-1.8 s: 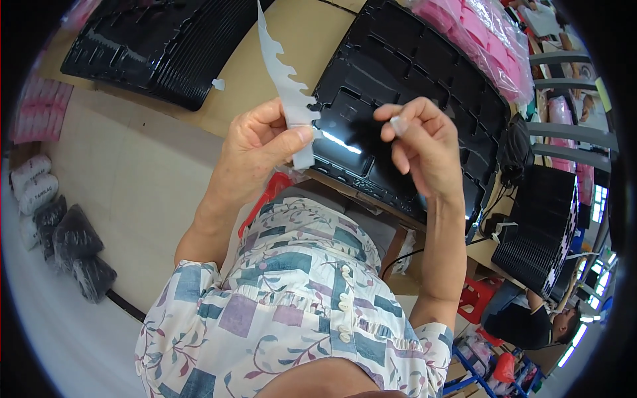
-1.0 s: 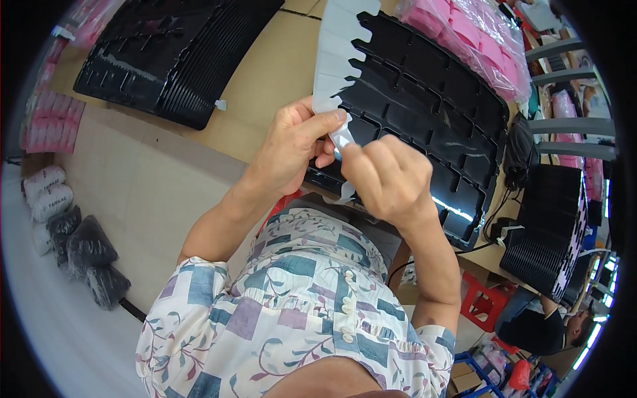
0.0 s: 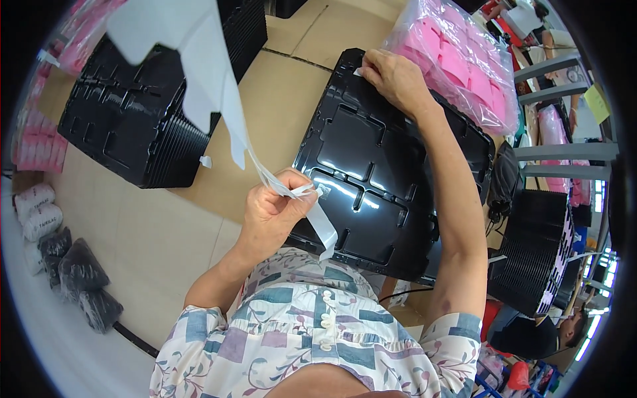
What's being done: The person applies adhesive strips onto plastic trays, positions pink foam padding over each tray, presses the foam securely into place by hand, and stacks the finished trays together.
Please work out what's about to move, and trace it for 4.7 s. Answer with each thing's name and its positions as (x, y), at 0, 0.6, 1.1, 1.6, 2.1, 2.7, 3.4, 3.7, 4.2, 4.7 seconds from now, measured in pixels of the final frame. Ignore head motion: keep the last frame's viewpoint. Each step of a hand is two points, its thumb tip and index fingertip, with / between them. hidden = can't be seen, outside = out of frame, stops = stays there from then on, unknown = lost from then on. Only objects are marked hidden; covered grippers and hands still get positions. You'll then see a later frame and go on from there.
long white notched adhesive strip: (234, 124) (323, 43) (379, 48) (360, 42) (367, 46) (371, 42) (365, 47) (358, 52) (364, 45) (361, 47)
left hand: (314, 195)/(313, 197) (373, 84)/(384, 82) (370, 70)/(358, 53) (369, 89)/(365, 67) (354, 74)/(358, 62) (360, 67)/(356, 59) (353, 77)/(346, 66) (348, 77)/(349, 65) (345, 73)/(349, 63) (358, 64)/(357, 59)
right hand: (364, 68)/(372, 66) (366, 96)/(344, 116) (356, 98)/(359, 109) (357, 95)/(360, 106) (353, 107)/(360, 115) (368, 105)/(369, 93) (364, 115)/(353, 89) (362, 111)/(347, 89) (344, 123)/(341, 117) (389, 50)/(382, 56)

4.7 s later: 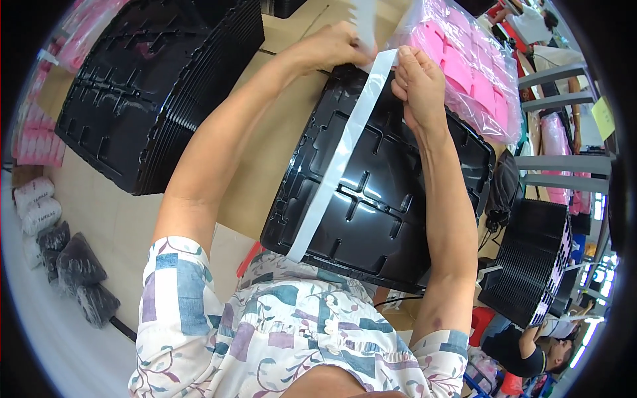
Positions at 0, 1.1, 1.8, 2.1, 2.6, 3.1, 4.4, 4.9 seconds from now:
long white notched adhesive strip: (370, 45) (372, 125) (383, 134) (376, 145) (371, 123) (360, 131) (421, 167) (413, 162)
small white adhesive tab: hidden hidden hidden (460, 171) (470, 150) (467, 147) hidden hidden
left hand: (366, 62)/(365, 57) (381, 179)/(382, 179) (397, 180)/(400, 173) (390, 197)/(392, 188) (392, 212)/(394, 202) (390, 218)/(393, 212) (420, 214)/(424, 202) (416, 210)/(416, 214)
right hand: (399, 50)/(391, 55) (407, 179)/(387, 173) (398, 202)/(403, 208) (465, 181)/(465, 182) (476, 145)/(481, 147) (475, 146)/(477, 148) (428, 220)/(421, 214) (412, 233)/(416, 228)

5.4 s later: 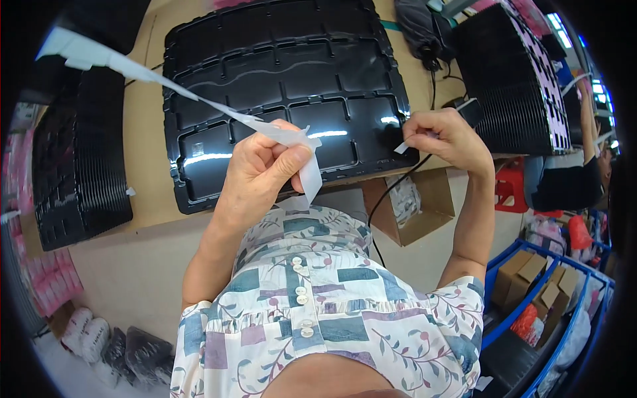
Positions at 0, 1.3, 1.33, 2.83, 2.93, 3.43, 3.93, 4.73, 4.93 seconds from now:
long white notched adhesive strip: (204, 101) (234, 93) (233, 91) (37, 123) stops
small white adhesive tab: (401, 148) (390, 140) (389, 138) hidden hidden hidden hidden hidden hidden
left hand: (305, 146)/(308, 150) (319, 150)/(323, 149) (320, 150)/(322, 149) (267, 64)/(277, 46) outside outside outside outside outside
right hand: (411, 136)/(413, 135) (395, 139)/(406, 140) (395, 135)/(405, 137) (433, 191)/(437, 189) (433, 198)/(437, 194) (400, 100)/(396, 89) outside outside (272, 2)/outside

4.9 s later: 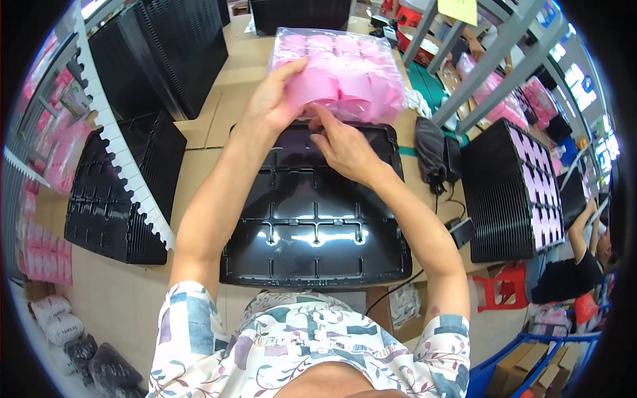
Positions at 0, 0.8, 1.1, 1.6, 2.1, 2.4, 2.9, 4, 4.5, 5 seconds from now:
pink foam padding sheet: (340, 85) (328, 158) (317, 177) (308, 197) (308, 209) (309, 211) (315, 207) stops
left hand: (303, 64)/(308, 59) (269, 164)/(268, 152) (255, 199)/(253, 176) (246, 233)/(239, 209) (240, 232)/(236, 208) (239, 237)/(234, 213) (237, 241)/(235, 214) (241, 239)/(234, 204) (239, 240)/(234, 209) (236, 239)/(231, 209)
right hand: (321, 130)/(320, 118) (424, 165)/(405, 176) (403, 191)/(397, 189) (402, 225)/(406, 207) (400, 234)/(403, 217) (394, 244)/(401, 227) (398, 243)/(406, 228) (404, 241)/(409, 224) (402, 242)/(406, 228) (400, 241)/(404, 228)

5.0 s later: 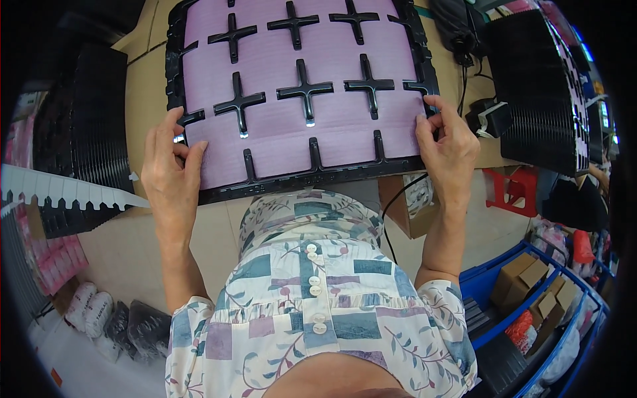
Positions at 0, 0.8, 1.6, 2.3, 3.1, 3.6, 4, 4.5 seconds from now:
left hand: (200, 144)/(181, 108) (202, 146)/(186, 117) (237, 196)/(209, 155) (242, 87)/(227, 57) (242, 43)/(219, 12) (320, 31)/(305, 1) (372, 34)/(375, 5) (383, 32)/outside
right hand: (424, 119)/(429, 102) (427, 118)/(432, 106) (424, 164)/(428, 137) (391, 144)/(392, 133) (366, 158)/(366, 149) (426, 10)/(424, 10) (427, 16)/(425, 19) (421, 14)/(417, 11)

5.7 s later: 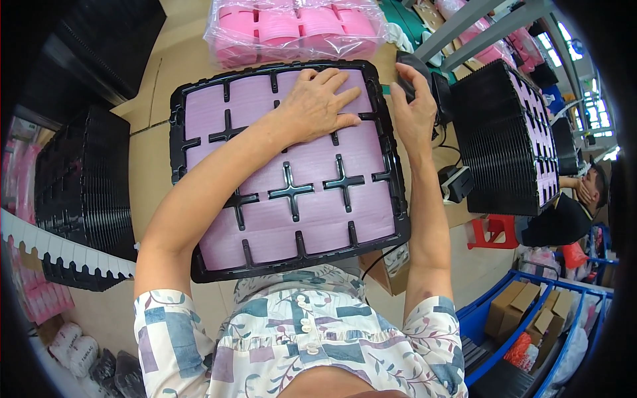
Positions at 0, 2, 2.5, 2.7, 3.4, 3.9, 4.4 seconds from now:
black plastic tray: (287, 162) (412, 142) (532, 148) (529, 142) (531, 140) (548, 158) (548, 158)
pink foam padding sheet: (287, 162) (412, 142) (533, 150) (530, 143) (533, 140) (548, 158) (548, 158)
left hand: (356, 122)/(357, 91) (117, 195)/(141, 143) (521, 143)/(502, 103) (524, 163)/(522, 113) (521, 167)/(527, 127) (514, 156)/(523, 126) (440, 188)/(474, 155)
right hand: (393, 87)/(399, 68) (492, 228)/(508, 189) (565, 182)/(553, 183) (561, 161)/(553, 163) (553, 152)/(555, 155) (549, 146)/(555, 143) (519, 189)/(531, 176)

